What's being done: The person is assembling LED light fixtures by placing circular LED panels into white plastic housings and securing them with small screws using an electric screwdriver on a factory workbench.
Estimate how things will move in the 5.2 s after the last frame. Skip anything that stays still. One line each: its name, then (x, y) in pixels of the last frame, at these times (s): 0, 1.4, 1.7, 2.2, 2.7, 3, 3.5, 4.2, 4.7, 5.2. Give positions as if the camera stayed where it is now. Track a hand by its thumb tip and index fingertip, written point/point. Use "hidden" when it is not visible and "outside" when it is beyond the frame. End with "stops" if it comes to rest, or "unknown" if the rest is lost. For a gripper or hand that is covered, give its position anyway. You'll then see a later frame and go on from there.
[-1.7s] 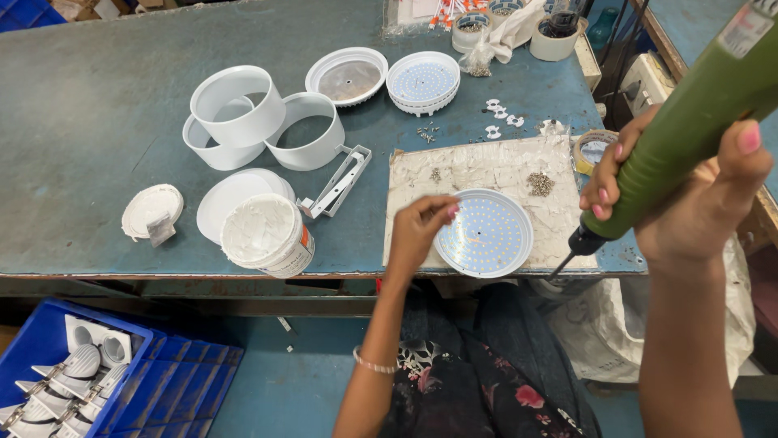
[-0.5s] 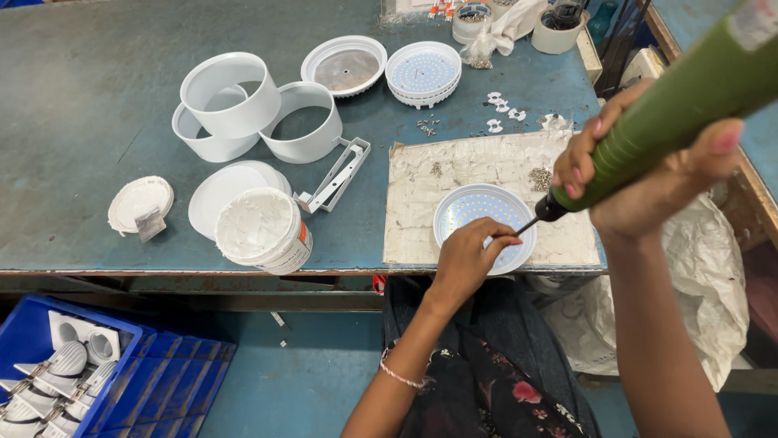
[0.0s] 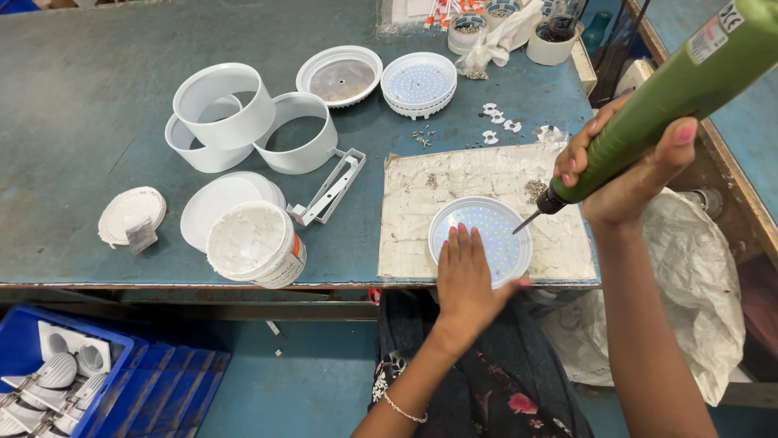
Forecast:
green electric screwdriver: (650, 107) (627, 114) (621, 111) (614, 107) (605, 104) (615, 111) (610, 117) (616, 107) (625, 103) (642, 94)
left hand: (527, 282)/(471, 227) (501, 288)/(487, 233) (501, 288)/(487, 232) (506, 290)/(486, 234) (509, 290)/(486, 233) (509, 290)/(486, 234) (510, 290)/(486, 234) (513, 291)/(483, 236) stops
right hand: (700, 144)/(602, 146) (663, 138)/(584, 145) (651, 141)/(578, 145) (630, 136)/(566, 141) (618, 124)/(558, 143) (625, 136)/(563, 144) (618, 144)/(561, 145) (634, 132)/(566, 144) (643, 128)/(571, 140) (664, 122)/(584, 133)

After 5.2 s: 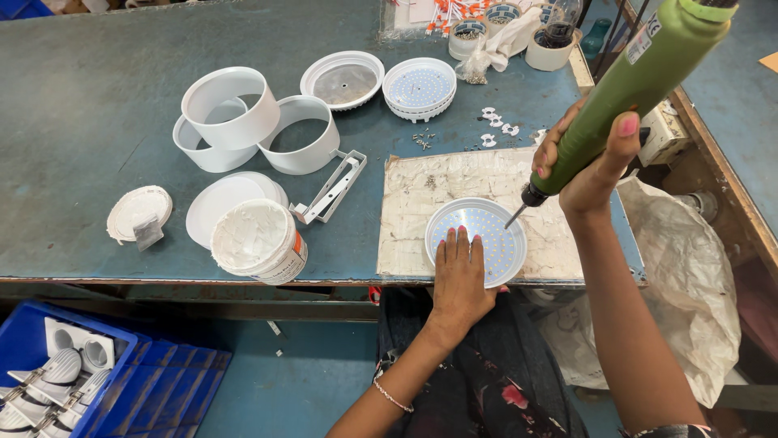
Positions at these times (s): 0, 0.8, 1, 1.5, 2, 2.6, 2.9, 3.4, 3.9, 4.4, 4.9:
green electric screwdriver: (620, 97) (642, 97) (650, 96) (640, 83) (655, 90) (653, 96) (652, 94) (639, 100) (659, 95) (595, 112) (585, 121)
small metal screw: (506, 227) (502, 239) (503, 240) (512, 234) (525, 235) (525, 236) (525, 236) (522, 236) hidden hidden hidden
left hand: (504, 289)/(473, 236) (505, 253)/(496, 230) (502, 247)/(501, 235) (497, 243)/(494, 237) (504, 243)/(505, 236) (509, 243)/(504, 239) (511, 243)/(502, 240) (510, 243)/(500, 240) (470, 227)/(462, 213) (432, 224)/(418, 241) (430, 226)/(418, 240)
right hand: (639, 123)/(569, 135) (686, 121)/(584, 137) (697, 125)/(591, 141) (671, 112)/(573, 122) (685, 115)/(584, 129) (681, 120)/(581, 132) (678, 120)/(580, 134) (665, 124)/(573, 134) (688, 122)/(588, 125) (613, 129)/(552, 136) (590, 143)/(543, 141)

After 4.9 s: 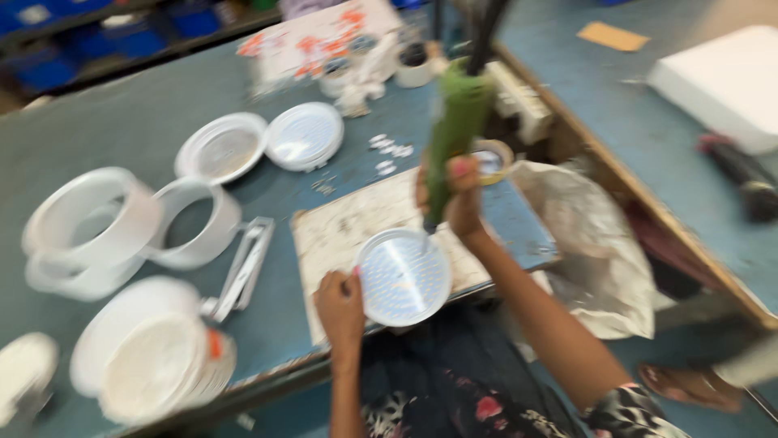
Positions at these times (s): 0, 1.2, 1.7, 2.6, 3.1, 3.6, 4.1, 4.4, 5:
green electric screwdriver: (453, 144) (431, 137) (430, 137) (443, 143) (489, 136) (473, 144) (462, 157) stops
left hand: (355, 272)/(349, 290) (356, 274)/(351, 296) (351, 271)/(346, 294) (354, 277)/(349, 297) (336, 241)/(330, 234) (336, 241)/(332, 241) (410, 305)/(400, 295) (412, 308)/(400, 295) (417, 308)/(397, 297)
right hand: (462, 165)/(427, 168) (439, 160)/(421, 165) (438, 159)/(420, 167) (462, 156)/(420, 172) (522, 154)/(462, 177) (503, 158)/(454, 181) (505, 174)/(437, 200) (511, 179)/(435, 203) (512, 180)/(434, 206)

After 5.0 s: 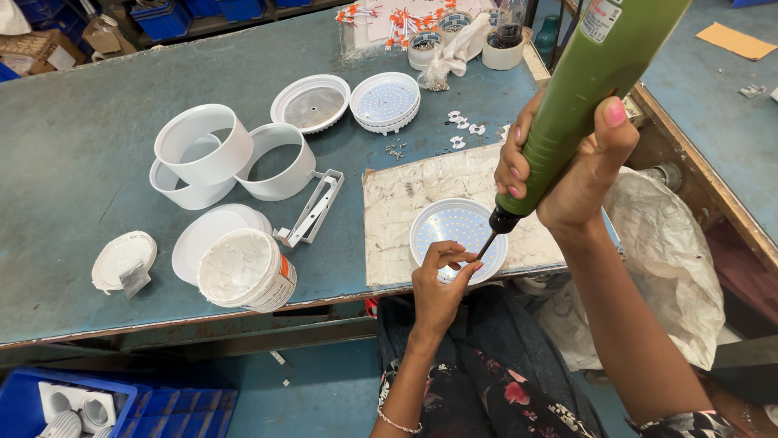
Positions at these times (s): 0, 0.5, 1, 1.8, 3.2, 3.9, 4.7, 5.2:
green electric screwdriver: (577, 95) (569, 106) (563, 107) (463, 100) (438, 103) (561, 79) (603, 140) (630, 176)
small metal screw: (478, 259) (475, 262) (468, 259) (435, 221) (435, 226) hidden hidden hidden
small metal screw: hidden hidden hidden hidden hidden hidden (414, 213) (508, 303)
left hand: (478, 263)/(460, 249) (477, 266)/(460, 250) (467, 261)/(446, 246) (432, 244)/(437, 206) (420, 234)/(417, 240) (407, 207)/(403, 212) (415, 218)/(414, 218) (503, 307)/(490, 290)
right hand: (625, 107)/(528, 147) (610, 117)/(520, 152) (614, 122)/(516, 156) (470, 105)/(442, 127) (444, 107)/(426, 138) (597, 92)/(523, 123) (641, 162)/(557, 180) (694, 209)/(579, 225)

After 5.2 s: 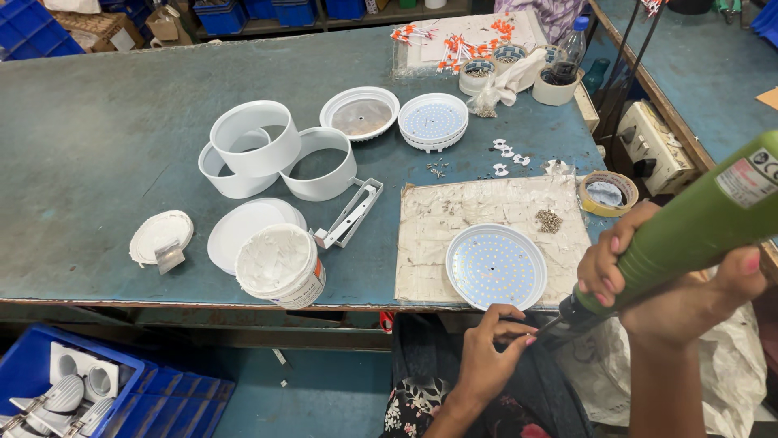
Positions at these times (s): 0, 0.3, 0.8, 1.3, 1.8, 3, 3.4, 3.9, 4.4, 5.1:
green electric screwdriver: (693, 225) (693, 238) (687, 242) (566, 165) (546, 170) (487, 175) (479, 181) (491, 179) (586, 176) (628, 200)
small metal screw: (536, 333) (537, 340) (529, 340) (468, 273) (459, 274) (466, 283) (470, 280) (473, 284) hidden hidden
left hand: (531, 337)/(519, 318) (535, 346)/(521, 316) (519, 343)/(508, 312) (450, 239)/(436, 251) (455, 243)/(441, 261) stops
right hand: (763, 266)/(628, 266) (771, 283)/(628, 275) (776, 283)/(624, 278) (596, 194)/(517, 197) (566, 194)/(504, 199) (495, 189)/(464, 217) (489, 196)/(456, 212) (507, 196)/(465, 212) (613, 201)/(538, 201) (653, 230)/(580, 223)

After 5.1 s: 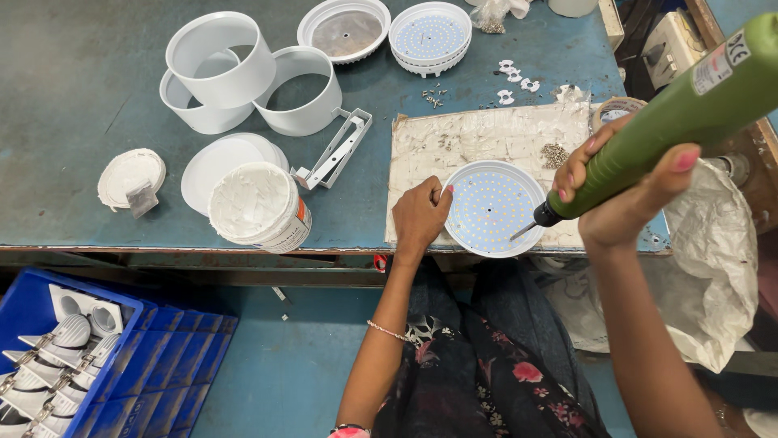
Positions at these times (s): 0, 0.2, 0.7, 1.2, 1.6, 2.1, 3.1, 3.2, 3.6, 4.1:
green electric screwdriver: (669, 128) (659, 134) (638, 149) (657, 121) (669, 50) (667, 59) (659, 62) (657, 54) (584, 42) (573, 48)
right hand: (700, 166)/(601, 158) (659, 178)/(591, 165) (638, 201)/(572, 171) (670, 174)/(584, 155) (689, 91)/(608, 93) (686, 92)/(603, 99) (703, 87)/(593, 111) (697, 81)/(590, 101) (614, 71)/(530, 84) (598, 77)/(523, 90)

